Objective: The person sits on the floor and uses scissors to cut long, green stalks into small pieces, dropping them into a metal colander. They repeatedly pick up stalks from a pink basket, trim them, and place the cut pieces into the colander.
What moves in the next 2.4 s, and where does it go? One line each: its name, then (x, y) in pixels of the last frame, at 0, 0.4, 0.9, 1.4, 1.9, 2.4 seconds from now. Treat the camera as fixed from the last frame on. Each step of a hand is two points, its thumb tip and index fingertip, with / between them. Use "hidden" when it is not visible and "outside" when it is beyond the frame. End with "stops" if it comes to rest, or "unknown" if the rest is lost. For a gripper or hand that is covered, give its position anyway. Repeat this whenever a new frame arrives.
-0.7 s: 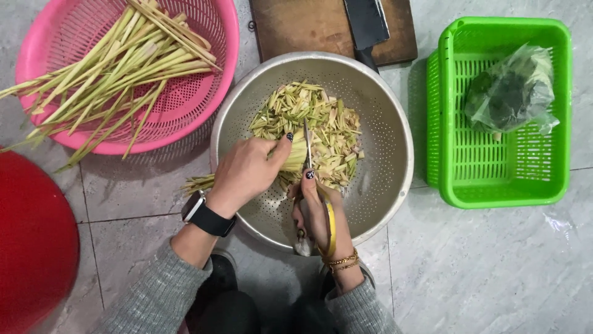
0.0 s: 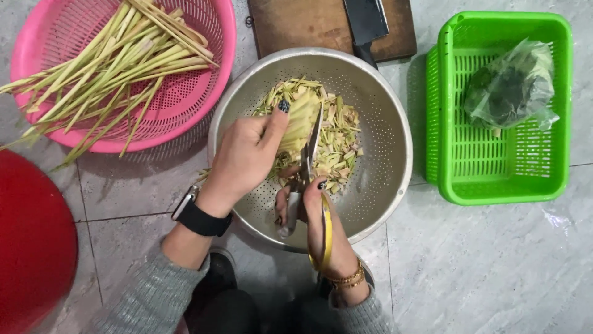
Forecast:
metal scissors with yellow-wrapped handle: (307, 173) (307, 170) (310, 178) (547, 121) (505, 107) (511, 110)
left hand: (285, 115)/(270, 154) (284, 116)/(266, 164) (284, 121)/(268, 163) (282, 123)/(257, 156) (273, 124)/(269, 166) (278, 121)/(268, 167)
right hand: (319, 172)/(277, 193) (316, 164)/(279, 188) (314, 171)/(289, 193) (514, 150)/(531, 147) (504, 128)/(518, 112) (510, 132)/(524, 112)

